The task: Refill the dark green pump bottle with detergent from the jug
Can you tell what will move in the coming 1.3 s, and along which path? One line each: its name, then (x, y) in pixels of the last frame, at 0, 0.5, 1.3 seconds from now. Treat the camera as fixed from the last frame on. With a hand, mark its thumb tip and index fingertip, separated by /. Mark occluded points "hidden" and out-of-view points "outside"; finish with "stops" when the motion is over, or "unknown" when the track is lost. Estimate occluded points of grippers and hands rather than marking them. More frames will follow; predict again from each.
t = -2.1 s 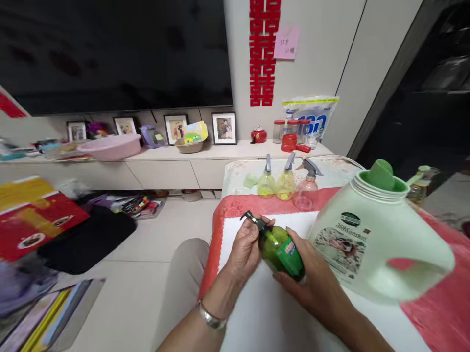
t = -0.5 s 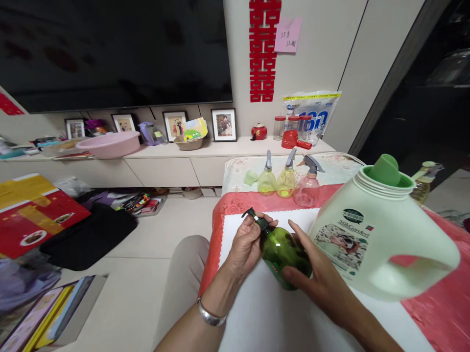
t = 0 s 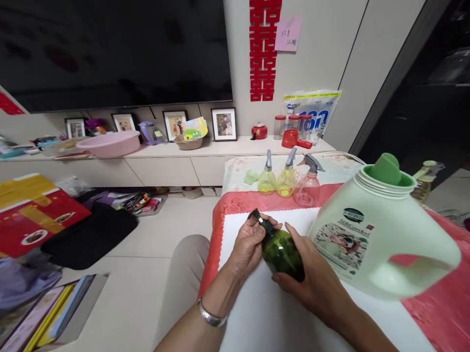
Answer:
dark green round bottle: (283, 255) (284, 262) (327, 290)
dark pump head with white tube: (261, 220) (261, 220) (243, 214)
left hand: (267, 227)/(266, 218) (266, 225)/(265, 216) (245, 208)/(245, 209)
right hand: (280, 272)/(287, 224) (281, 274)/(287, 223) (324, 303)/(315, 240)

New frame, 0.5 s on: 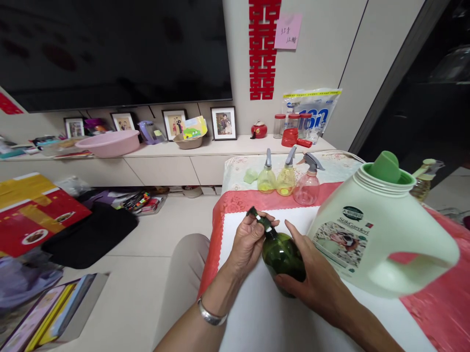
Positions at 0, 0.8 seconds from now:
dark green round bottle: (283, 260) (327, 288)
dark pump head with white tube: (261, 219) (243, 213)
left hand: (265, 224)/(264, 215) (244, 207)/(244, 208)
right hand: (281, 273)/(286, 221) (323, 300)/(315, 238)

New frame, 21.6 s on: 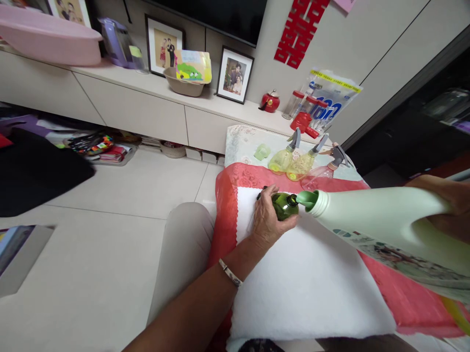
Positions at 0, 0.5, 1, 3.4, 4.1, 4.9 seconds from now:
dark green round bottle: (283, 205) (285, 208) (279, 211) (279, 211) (279, 211) (303, 220)
dark pump head with white tube: hidden hidden (267, 197) (326, 214) (425, 266) hidden
left hand: (296, 215)/(276, 186) (276, 200)/(269, 183) (257, 197)/(254, 183) (329, 233)/(299, 206) (302, 227)/(283, 189) (325, 238)/(300, 201)

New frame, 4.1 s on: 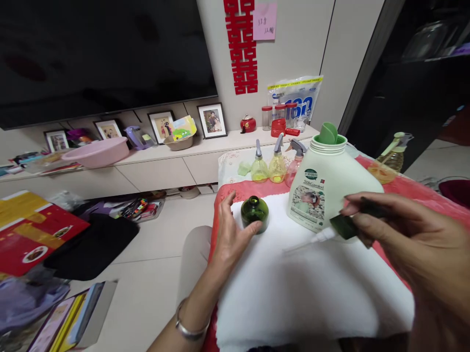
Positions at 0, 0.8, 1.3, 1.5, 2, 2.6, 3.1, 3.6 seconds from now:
dark green round bottle: (254, 213) (263, 216) (289, 243) (291, 247) (294, 249) (292, 248) (288, 247) (287, 250)
dark pump head with white tube: (347, 224) hidden hidden hidden (332, 226) (307, 228) (291, 231) (288, 226)
left hand: (262, 223)/(239, 195) (273, 226)/(258, 200) (299, 266)/(280, 218) (300, 270)/(282, 221) (301, 270)/(285, 222) (301, 272)/(285, 223) (300, 259)/(288, 226) (289, 238)/(286, 228)

